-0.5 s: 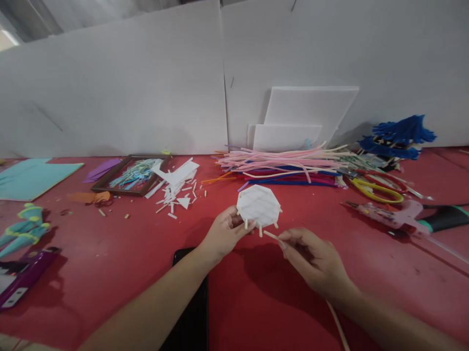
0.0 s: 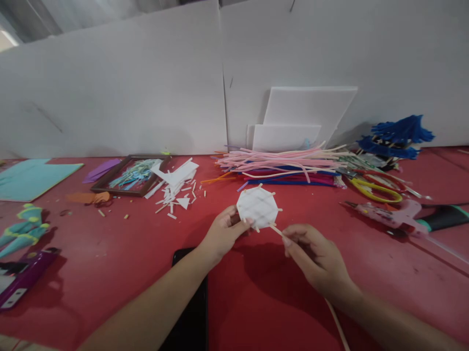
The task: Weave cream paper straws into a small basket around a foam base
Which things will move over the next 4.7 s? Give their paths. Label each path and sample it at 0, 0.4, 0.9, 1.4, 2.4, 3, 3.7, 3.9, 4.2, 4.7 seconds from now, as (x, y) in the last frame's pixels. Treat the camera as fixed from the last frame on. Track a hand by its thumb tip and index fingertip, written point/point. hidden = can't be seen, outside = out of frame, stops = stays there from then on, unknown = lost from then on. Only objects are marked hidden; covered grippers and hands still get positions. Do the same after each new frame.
white octagonal foam base with sticks: (257, 208) (259, 213) (266, 217) (265, 215) (264, 215) (269, 216) (271, 219) (271, 218) (266, 212) (255, 199)
long cream straw: (330, 307) (328, 303) (332, 310) (337, 319) (346, 329) (351, 333) (350, 334) (350, 334) (343, 329) (312, 282)
left hand: (259, 219)/(252, 212) (255, 214)/(249, 216) (262, 241)/(263, 224) (269, 234)/(261, 222) (266, 227)/(257, 220) (270, 233)/(262, 221) (273, 238)/(262, 225) (274, 240)/(264, 232) (267, 234)/(261, 228) (255, 222)/(249, 217)
right hand: (286, 240)/(282, 240) (283, 238)/(278, 239) (283, 242)/(273, 240) (282, 244)/(272, 239) (283, 245)/(270, 242) (284, 245)/(277, 247) (282, 245)/(275, 246) (282, 246)/(274, 245) (276, 249)/(272, 245) (284, 247)/(281, 256)

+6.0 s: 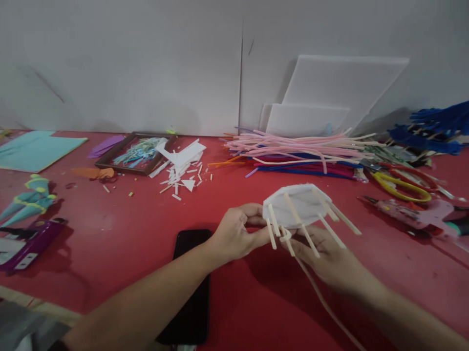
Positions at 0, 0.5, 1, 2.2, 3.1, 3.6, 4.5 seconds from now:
white octagonal foam base with sticks: (297, 208) (293, 204) (292, 205) (285, 204) (290, 207) (290, 206) (280, 194)
long cream straw: (315, 288) (318, 294) (316, 294) (281, 234) (285, 225) (282, 227) (278, 219)
left hand: (287, 234)/(285, 222) (288, 232)/(282, 221) (289, 235)/(282, 223) (285, 227)/(271, 223) (289, 227)/(275, 228) (288, 226)/(275, 224) (273, 217)/(267, 213)
right hand: (274, 245)/(282, 250) (283, 231)/(289, 240) (280, 228)/(284, 233) (285, 244)/(275, 245) (292, 235)/(281, 227) (292, 234)/(279, 230) (288, 228)/(290, 231)

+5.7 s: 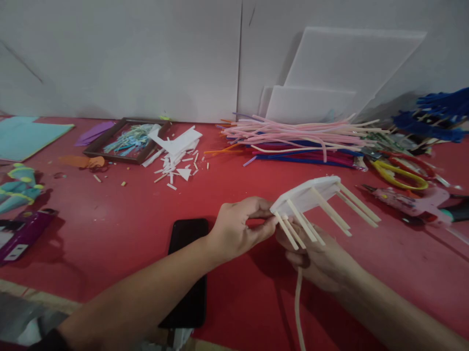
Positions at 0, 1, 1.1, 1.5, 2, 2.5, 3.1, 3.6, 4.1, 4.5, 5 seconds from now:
white octagonal foam base with sticks: (308, 198) (282, 183) (284, 185) (290, 191) (291, 190) (290, 191) (293, 192) (292, 191) (289, 195) (283, 201) (279, 203)
long cream straw: (298, 288) (310, 287) (313, 290) (321, 295) (322, 296) (328, 302) (339, 310) (369, 334) (369, 336) (369, 335) (378, 337)
left hand: (279, 222)/(274, 219) (277, 206)/(265, 203) (279, 207)/(266, 205) (286, 213)/(268, 209) (291, 220)/(271, 212) (287, 216)/(272, 212) (288, 215)/(272, 214) (284, 212)/(270, 210) (286, 218)/(272, 213) (279, 227)/(272, 211) (276, 239)/(275, 225)
right hand: (289, 221)/(290, 234) (284, 217)/(277, 215) (285, 217)/(275, 211) (289, 220)/(276, 217) (294, 219)/(279, 216) (292, 219)/(278, 217) (291, 218)/(281, 219) (286, 221)/(276, 217) (290, 225)/(275, 221) (283, 227)/(272, 223) (287, 233)/(282, 239)

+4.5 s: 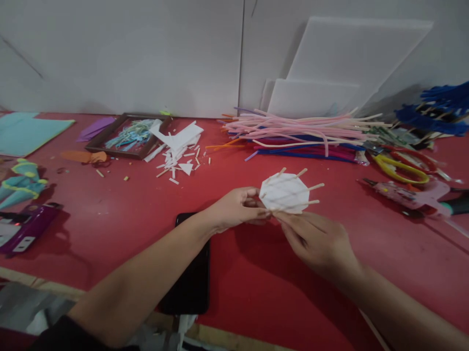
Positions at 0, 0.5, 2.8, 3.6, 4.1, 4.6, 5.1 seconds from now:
white octagonal foam base with sticks: (284, 194) (280, 195) (269, 171) (278, 195) (276, 192) (278, 194) (273, 193)
long cream straw: (366, 319) (375, 320) (390, 260) (307, 286) (307, 286) (305, 290) (291, 284)
pink hot glue gun: (418, 196) (418, 196) (406, 136) (331, 155) (335, 157) (340, 157) (355, 159)
left hand: (280, 219)/(273, 204) (277, 230)/(276, 218) (273, 204)/(269, 193) (275, 230)/(272, 224) (277, 228)/(275, 215) (278, 232)/(285, 231) (272, 229)/(268, 232)
right hand: (284, 220)/(273, 215) (288, 224)/(283, 231) (385, 171)/(400, 151) (312, 185)/(317, 185) (312, 191)/(322, 203) (314, 186)/(323, 177) (316, 186)/(327, 173)

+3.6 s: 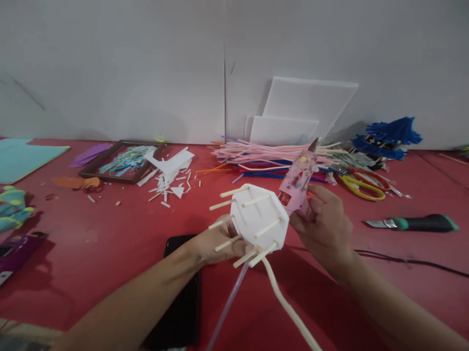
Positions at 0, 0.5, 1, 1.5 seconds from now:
long cream straw: (284, 302) (285, 304) (280, 305) (268, 301)
pink hot glue gun: (299, 182) (299, 186) (305, 185) (314, 188)
left hand: (255, 251)/(256, 245) (257, 249)/(258, 237) (255, 253)/(265, 251) (251, 251)/(251, 253)
right hand: (289, 207)/(294, 207) (288, 213)/(298, 223) (291, 208)/(298, 199) (291, 208)/(300, 196)

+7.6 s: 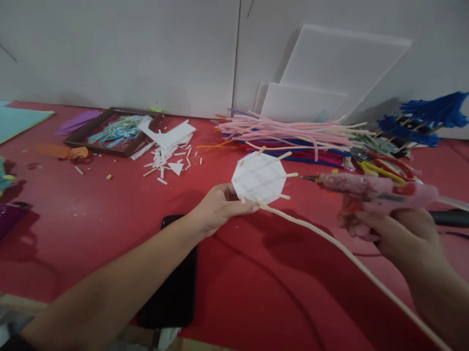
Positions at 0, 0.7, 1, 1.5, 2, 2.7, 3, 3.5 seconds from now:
white octagonal foam base with sticks: (259, 178) (257, 174) (264, 183) (270, 197) (259, 180) (269, 188) (278, 197) (279, 196)
long cream straw: (355, 261) (363, 258) (355, 274) (324, 300) (356, 265) (302, 223) stops
pink hot glue gun: (374, 191) (328, 195) stops
left hand: (262, 210)/(260, 200) (264, 208)/(257, 197) (264, 217)/(260, 210) (264, 230)/(253, 224) (266, 206)/(258, 199) (268, 220)/(264, 217) (276, 232)/(272, 222) (275, 235)/(271, 221)
right hand: (351, 207)/(358, 224) (313, 226)/(310, 221) (299, 234)/(300, 243) (224, 137)/(219, 133) (303, 106)/(310, 109) (306, 222)/(300, 230) (310, 223)/(305, 230) (314, 226)/(308, 231)

